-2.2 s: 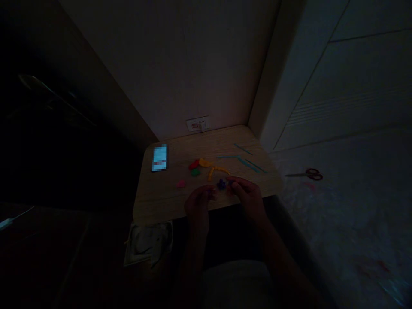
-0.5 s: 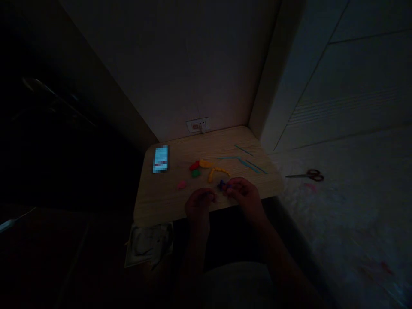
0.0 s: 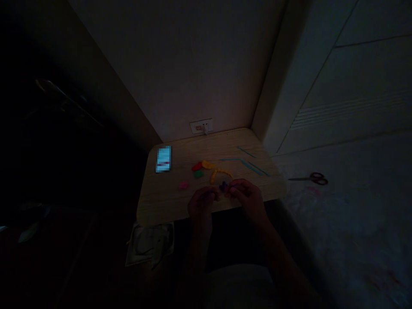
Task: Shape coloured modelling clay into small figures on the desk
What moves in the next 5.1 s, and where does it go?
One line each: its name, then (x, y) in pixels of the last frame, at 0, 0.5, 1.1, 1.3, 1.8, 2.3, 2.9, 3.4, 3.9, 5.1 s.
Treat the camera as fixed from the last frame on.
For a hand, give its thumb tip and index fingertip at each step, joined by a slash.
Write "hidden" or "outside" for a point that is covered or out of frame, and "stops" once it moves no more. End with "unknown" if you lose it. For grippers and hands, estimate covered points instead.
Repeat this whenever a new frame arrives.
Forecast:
left hand: (213, 192)/(210, 189) (209, 191)/(209, 189) (205, 191)/(209, 190) (211, 192)/(209, 189) (217, 187)/(220, 185) (217, 184)/(220, 182) (222, 190)/(225, 183) (222, 191)/(225, 187) (223, 191)/(223, 185) (207, 196)/(207, 190)

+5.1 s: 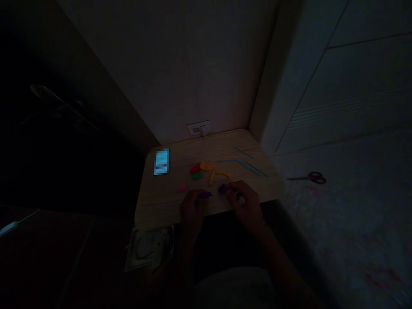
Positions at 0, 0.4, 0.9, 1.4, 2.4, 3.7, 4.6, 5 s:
small purple clay lump: (205, 195) (212, 201) (212, 202) (208, 202) (199, 192) stops
left hand: (206, 198)/(206, 192) (216, 202)/(218, 201) (218, 204)/(217, 202) (211, 201)/(211, 200) (205, 197)/(206, 190) (207, 196)/(210, 193) (196, 197)/(209, 209) (206, 196)/(207, 193)
right hand: (227, 192)/(224, 187) (216, 205)/(213, 198) (218, 201)/(214, 201) (244, 181)/(242, 181) (227, 192)/(228, 190) (228, 192)/(221, 197) stops

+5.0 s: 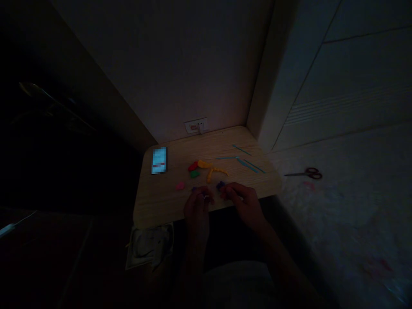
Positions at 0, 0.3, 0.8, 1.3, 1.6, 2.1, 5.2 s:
left hand: (204, 193)/(205, 190) (212, 197)/(206, 195) (205, 194)/(207, 190) (206, 196)/(209, 199) (205, 194)/(206, 187) (201, 193)/(206, 190) unknown
right hand: (225, 187)/(220, 193) (226, 188)/(221, 193) (225, 188)/(221, 194) (226, 188)/(221, 193) (226, 188)/(221, 193) (228, 187)/(222, 192) (191, 228)/(192, 186)

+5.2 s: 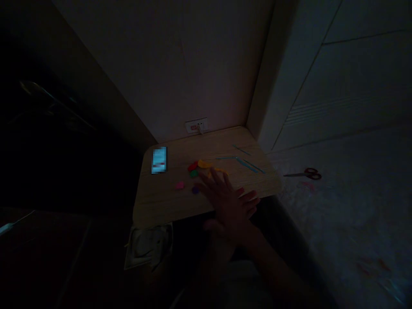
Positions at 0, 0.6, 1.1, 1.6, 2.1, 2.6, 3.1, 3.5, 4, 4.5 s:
right hand: (191, 227)/(192, 186) (236, 183)/(230, 174) (224, 199)/(218, 195) (222, 202)/(216, 196) (224, 206)/(217, 202) (235, 187)/(230, 182) (229, 186)/(224, 183) (224, 189)/(223, 186) (224, 189)/(225, 188) (237, 181)/(235, 177)

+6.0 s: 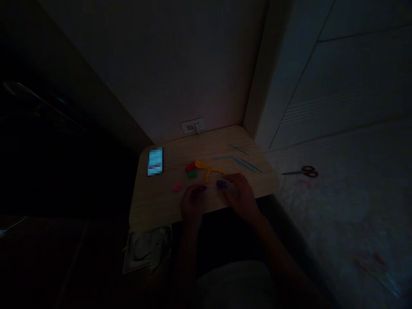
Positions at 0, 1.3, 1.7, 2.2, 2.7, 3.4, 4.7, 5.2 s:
small purple clay lump: (202, 189) (213, 202) (213, 199) (198, 193) (197, 193) (211, 196) (211, 195) (209, 198)
left hand: (204, 191)/(201, 186) (216, 194)/(214, 205) (216, 193)/(214, 204) (199, 194)/(201, 189) (199, 194)/(196, 186) (221, 198)/(220, 189) (207, 194)/(212, 192) (213, 196)/(209, 195)
right hand: (223, 190)/(222, 179) (212, 205)/(213, 200) (217, 197)/(215, 198) (241, 177)/(237, 175) (227, 187)/(230, 183) (219, 193)/(214, 200) (231, 184)/(219, 194) (236, 183)/(222, 195)

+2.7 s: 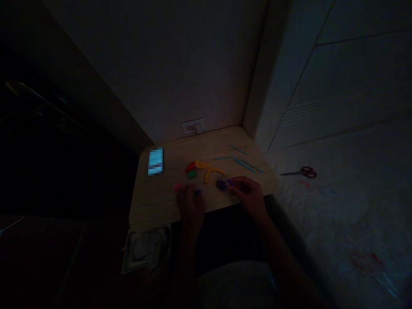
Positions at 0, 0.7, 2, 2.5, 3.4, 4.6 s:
small purple clay lump: (197, 193) (211, 196) (211, 195) (209, 198) (206, 195) hidden
left hand: (199, 194)/(196, 186) (221, 198)/(220, 189) (207, 193)/(212, 192) (213, 196)/(209, 194) (209, 195)/(206, 193) (215, 197)/(206, 184)
right hand: (227, 187)/(229, 183) (218, 192)/(214, 200) (231, 184)/(219, 194) (236, 183)/(222, 194) (230, 184)/(221, 195) (213, 206)/(209, 190)

